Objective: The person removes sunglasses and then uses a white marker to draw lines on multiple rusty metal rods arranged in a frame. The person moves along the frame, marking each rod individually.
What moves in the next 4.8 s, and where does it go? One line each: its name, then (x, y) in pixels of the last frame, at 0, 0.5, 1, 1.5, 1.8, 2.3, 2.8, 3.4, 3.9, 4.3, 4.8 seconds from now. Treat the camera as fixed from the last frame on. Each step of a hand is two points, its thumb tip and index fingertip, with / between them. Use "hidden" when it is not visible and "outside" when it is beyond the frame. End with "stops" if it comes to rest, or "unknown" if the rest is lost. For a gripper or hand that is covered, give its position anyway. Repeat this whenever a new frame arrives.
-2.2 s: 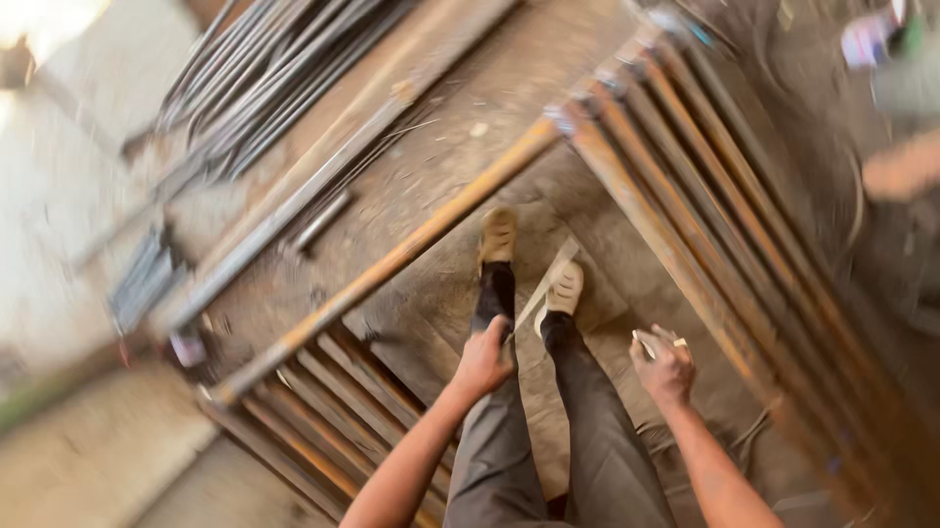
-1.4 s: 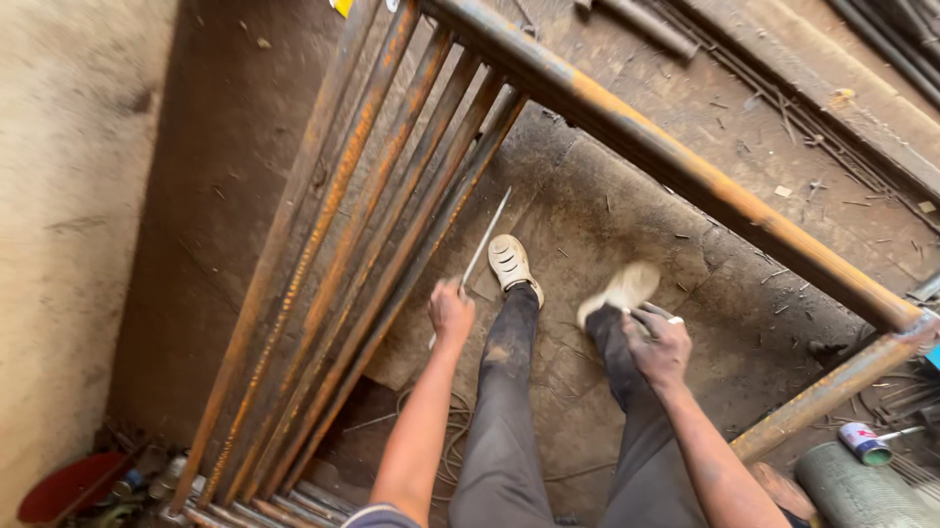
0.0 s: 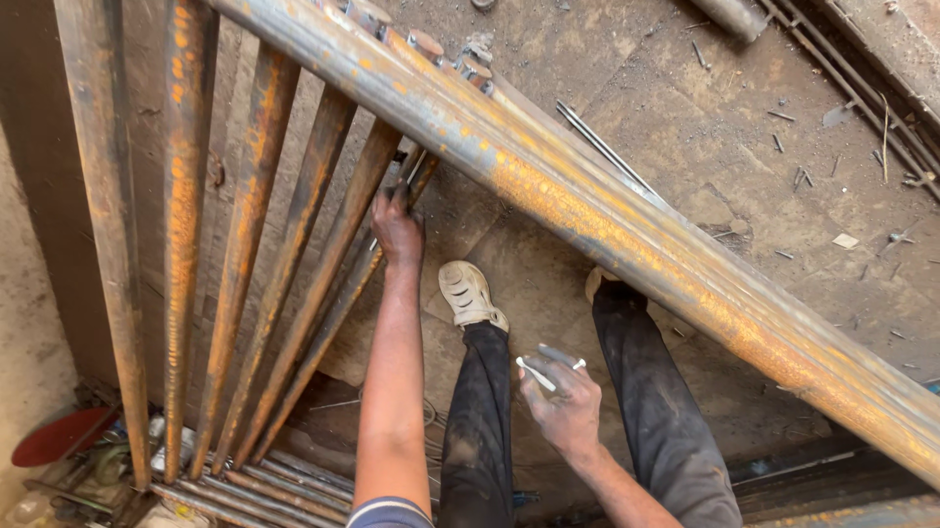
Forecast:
steel ruler: (398, 195) (422, 184) (469, 147) (479, 141) (460, 164) (387, 178) (370, 177) (369, 178) (397, 172) (437, 123) (446, 120)
white chalk marker: (536, 374) (500, 318) (400, 249) (392, 242) (428, 262) (497, 299) (535, 308) (546, 305) (445, 274) (364, 230) (353, 231)
left hand: (406, 212)/(404, 183) (431, 189)/(434, 178) (474, 156)/(474, 150) (483, 147)/(485, 146) (460, 165)/(464, 156) (408, 197)/(383, 172) (378, 199)/(373, 173) (387, 197)/(375, 173) (407, 174)/(412, 163) (436, 132)/(441, 136) (459, 131)/(457, 121)
right hand: (525, 374)/(528, 362) (501, 320)/(501, 307) (410, 260)/(403, 251) (404, 252)/(395, 241) (447, 288)/(440, 280) (500, 307)/(494, 296) (540, 322)/(536, 306) (552, 318)/(547, 303) (458, 286)/(446, 271) (376, 243)/(363, 236) (365, 244)/(353, 234)

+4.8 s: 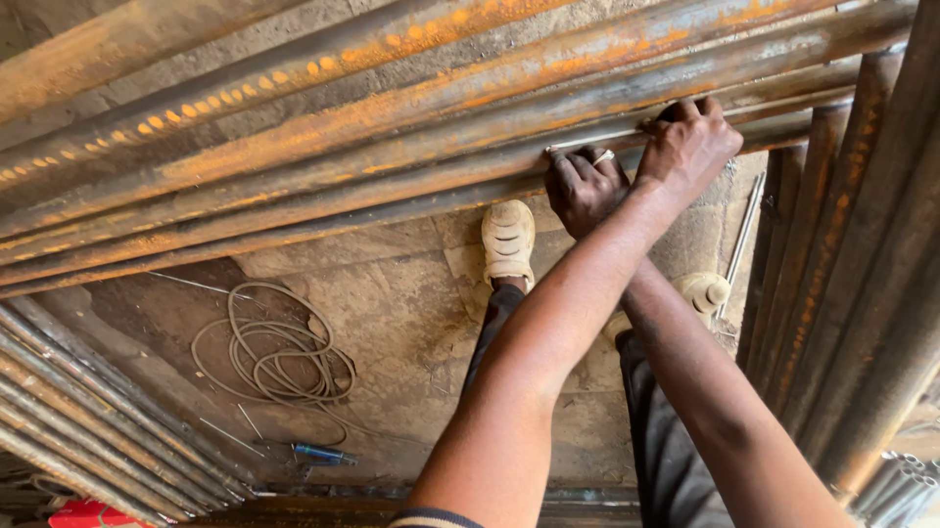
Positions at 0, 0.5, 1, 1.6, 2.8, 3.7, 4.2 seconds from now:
steel ruler: (693, 119) (610, 131) (635, 70) (621, 57) (704, 75) (648, 95) (642, 14)
white chalk marker: (552, 154) (606, 283) (689, 323) (723, 350) (557, 130) (637, 234) (682, 292)
left hand: (698, 139)/(705, 129) (611, 137)/(616, 134) (615, 108)/(631, 63) (597, 95)/(627, 59) (692, 78)/(699, 78) (682, 111)/(685, 118) (619, 68)/(640, 16)
right hand: (552, 176)/(553, 157) (603, 290)/(609, 276) (681, 336)/(693, 321) (717, 361)/(730, 350) (556, 164)/(562, 136) (593, 254)/(602, 232) (673, 307)/(685, 291)

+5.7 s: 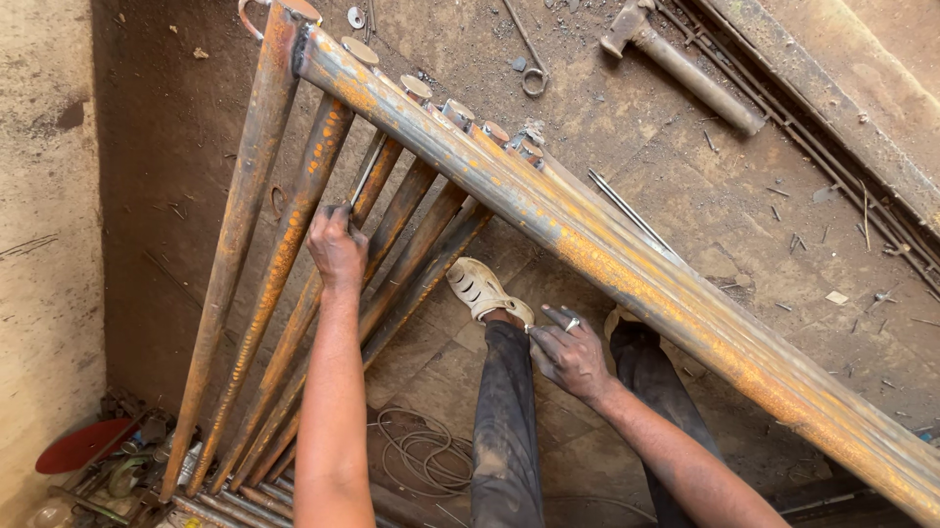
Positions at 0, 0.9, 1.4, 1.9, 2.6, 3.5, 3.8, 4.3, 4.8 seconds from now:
steel ruler: (351, 202) (393, 191) (421, 158) (406, 174) (329, 173) (310, 182) (308, 181) (308, 184) (315, 185)
white chalk marker: (532, 331) (404, 282) (342, 258) (383, 275) (456, 304) (489, 293) (490, 288) (395, 46) (382, 64)
left hand: (351, 225)/(346, 206) (399, 191)/(404, 191) (429, 163)/(431, 157) (400, 184)/(409, 178) (337, 203)/(324, 183) (301, 202)/(299, 188) (300, 202)/(298, 186) (303, 207)/(302, 191) (309, 207)/(306, 184)
right hand: (534, 344)/(531, 329) (405, 299)/(399, 290) (355, 265)/(339, 256) (378, 320)/(360, 306) (461, 313)/(453, 301) (492, 304)/(491, 295) (491, 299)/(491, 289) (396, 48)/(411, 58) (385, 64)/(383, 52)

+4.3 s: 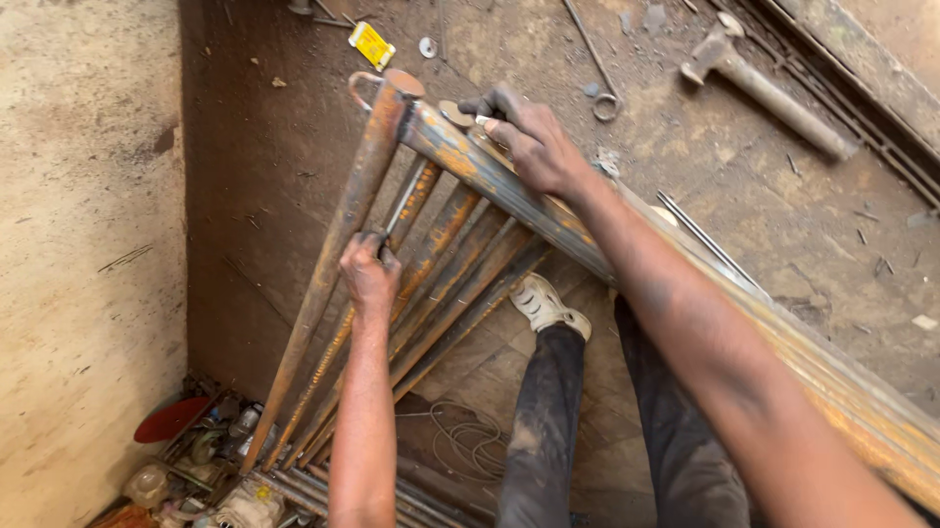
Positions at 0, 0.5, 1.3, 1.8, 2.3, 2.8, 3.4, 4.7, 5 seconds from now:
steel ruler: (389, 227) (395, 227) (404, 216) (439, 193) (472, 163) (459, 176) (381, 203) (435, 136) (436, 134)
white chalk marker: (486, 122) (474, 139) (540, 145) (411, 295) (367, 287) (424, 291) (455, 324) (347, 284) (328, 278)
left hand: (385, 249)/(384, 235) (389, 247)/(387, 227) (416, 244)/(396, 218) (441, 208)/(440, 198) (489, 175)/(491, 169) (457, 187)/(457, 171) (379, 198)/(379, 193) (442, 141)/(432, 122) (440, 140)/(439, 126)
right hand: (488, 126)/(500, 129) (478, 141)/(473, 125) (544, 159)/(540, 153) (428, 306)/(422, 297) (373, 287)/(365, 287) (429, 303)/(438, 306) (450, 324)/(456, 320) (352, 291)/(346, 282) (334, 283)/(326, 278)

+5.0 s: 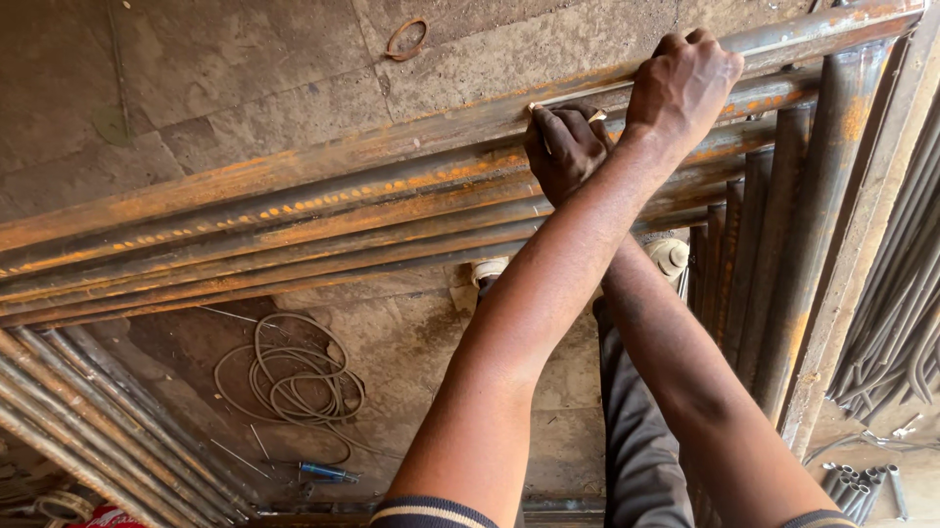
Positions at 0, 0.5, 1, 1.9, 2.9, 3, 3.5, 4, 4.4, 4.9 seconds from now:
steel ruler: (698, 65) (676, 80) (398, 201) hidden outside outside (18, 465) outside outside outside
white chalk marker: (535, 113) (535, 176) (570, 414) hidden hidden hidden hidden hidden hidden hidden
left hand: (697, 73)/(709, 60) (677, 82)/(692, 70) (432, 248)/(435, 236) outside outside outside/(27, 524) (30, 471)/(18, 464) outside outside outside
right hand: (533, 125)/(535, 112) (540, 193)/(550, 207) (564, 408)/(567, 400) outside outside outside/(221, 515) (151, 503)/(165, 490) outside outside outside

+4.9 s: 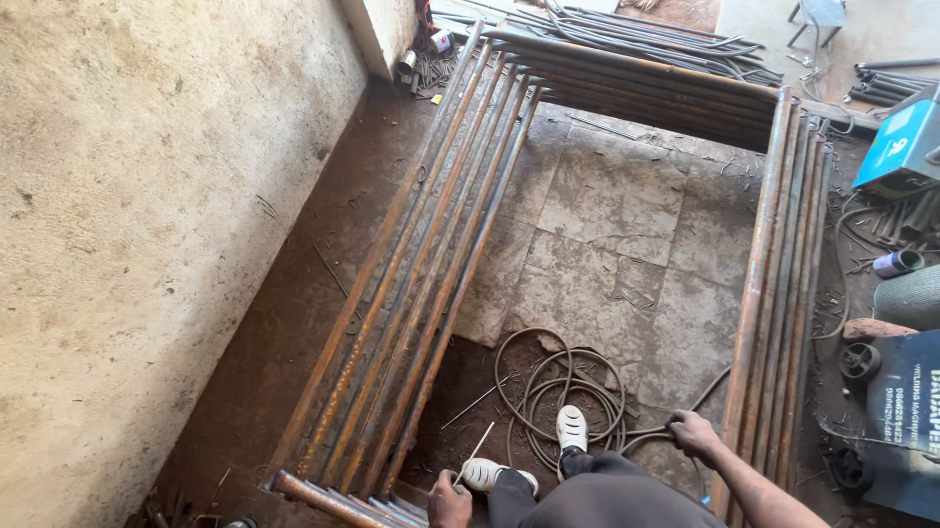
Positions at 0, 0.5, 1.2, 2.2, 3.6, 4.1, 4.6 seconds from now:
steel ruler: (460, 475) (473, 468) (472, 490) (438, 415) hidden hidden (437, 425)
white chalk marker: hidden hidden hidden hidden (540, 405) (542, 405) (452, 391)
left hand: (457, 478)/(455, 467) (474, 476)/(470, 467) (479, 484)/(471, 472) (448, 406)/(438, 401) (409, 453)/(406, 427) (414, 428)/(403, 421) (420, 421)/(415, 421)
right hand: (670, 422)/(662, 427) (691, 432)/(681, 429) (642, 404)/(631, 402) (551, 435)/(544, 432) (542, 408)/(539, 405) (543, 406)/(539, 405) (456, 395)/(452, 392)

